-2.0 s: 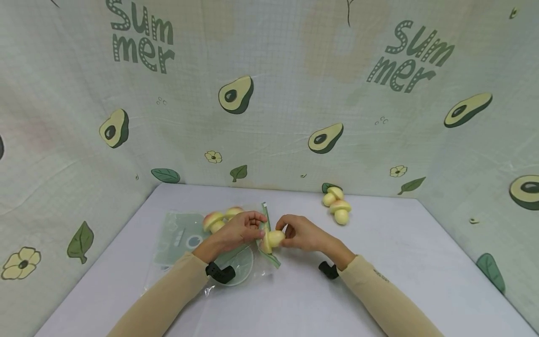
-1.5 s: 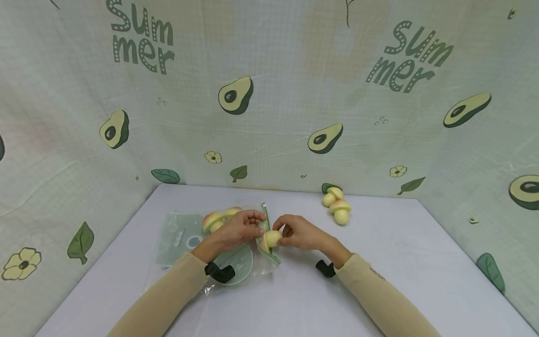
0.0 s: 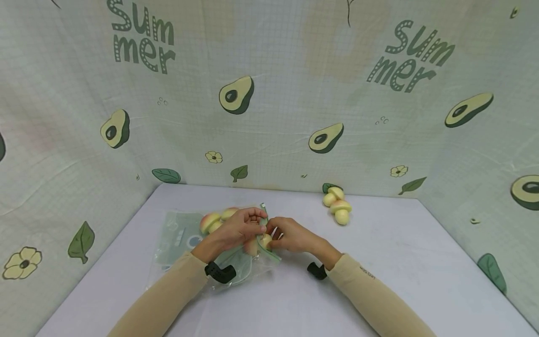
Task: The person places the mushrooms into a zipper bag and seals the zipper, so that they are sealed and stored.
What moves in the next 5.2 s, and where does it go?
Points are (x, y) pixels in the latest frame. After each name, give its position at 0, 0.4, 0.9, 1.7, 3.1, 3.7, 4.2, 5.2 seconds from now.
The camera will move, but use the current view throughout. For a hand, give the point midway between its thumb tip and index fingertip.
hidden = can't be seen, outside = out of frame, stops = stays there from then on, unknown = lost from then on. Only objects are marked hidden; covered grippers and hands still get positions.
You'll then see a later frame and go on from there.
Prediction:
right hand: (267, 244) (266, 244) (272, 243) (295, 223) (330, 200) (338, 203) (341, 207) (340, 210)

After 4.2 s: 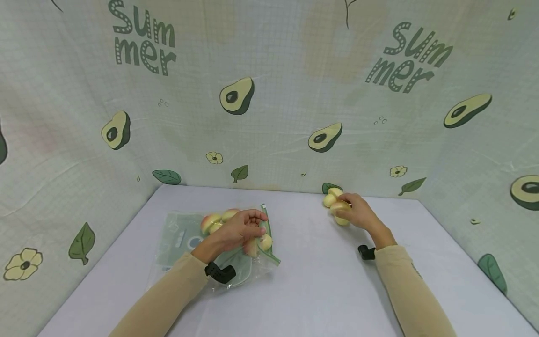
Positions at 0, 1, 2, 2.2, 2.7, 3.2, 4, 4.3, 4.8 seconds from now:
yellow mushroom with pink cap: (340, 213) (336, 213) (331, 212) (331, 213) (331, 213) (329, 213) (318, 209) (312, 213) (301, 222)
right hand: (341, 207) (340, 210) (336, 212) (337, 212) (336, 211) (334, 211) (323, 209) (317, 212) (304, 220)

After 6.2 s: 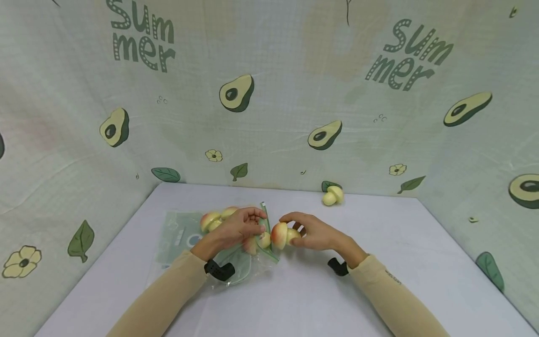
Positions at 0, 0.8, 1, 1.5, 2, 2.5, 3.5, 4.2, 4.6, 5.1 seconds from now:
yellow mushroom with pink cap: (284, 235) (284, 235) (284, 235) (282, 236) (279, 239) (277, 238) (270, 238) (269, 237) (268, 237) (263, 240)
right hand: (287, 234) (287, 233) (287, 233) (286, 235) (281, 236) (280, 235) (274, 241) stops

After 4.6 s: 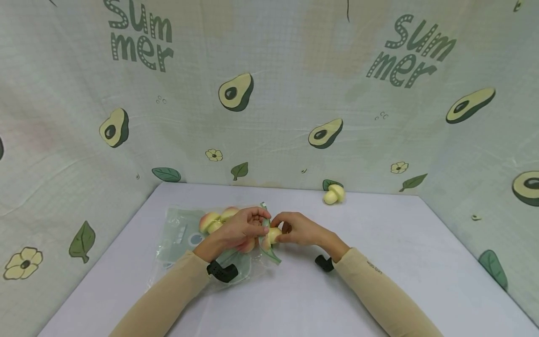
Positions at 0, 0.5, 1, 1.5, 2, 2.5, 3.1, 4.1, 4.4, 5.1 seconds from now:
yellow mushroom with pink cap: (269, 237) (263, 240) (261, 241) (260, 241) stops
right hand: (274, 237) (272, 238) (271, 239) (271, 238) (270, 238) (270, 239) (271, 239) (285, 222) (290, 217) (303, 207)

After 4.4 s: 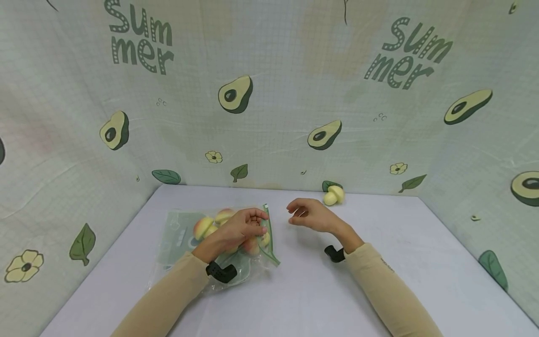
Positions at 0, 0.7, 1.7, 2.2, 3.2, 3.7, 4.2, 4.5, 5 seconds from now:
yellow mushroom with pink cap: (334, 195) (334, 195) (332, 194) (334, 196) (331, 198) (328, 202) (321, 207) (314, 214) (305, 224)
right hand: (290, 219) (302, 208) (323, 195) (332, 195) (332, 199) (331, 201) (325, 206) (317, 209) (309, 222)

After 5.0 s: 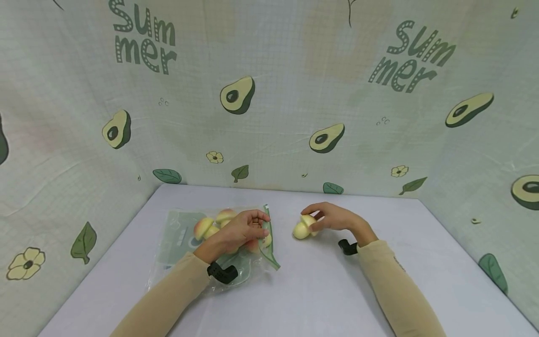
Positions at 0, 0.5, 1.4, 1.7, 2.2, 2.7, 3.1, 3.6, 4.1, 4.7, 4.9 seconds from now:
yellow mushroom with pink cap: (305, 227) (301, 228) (285, 228) (284, 228) (281, 228) (278, 229) (276, 229) (273, 229) (272, 230) (268, 234) (266, 235)
right hand: (309, 224) (304, 228) (288, 229) (286, 230) (283, 230) (280, 230) (278, 231) (274, 232) (274, 232) (271, 235) (269, 236)

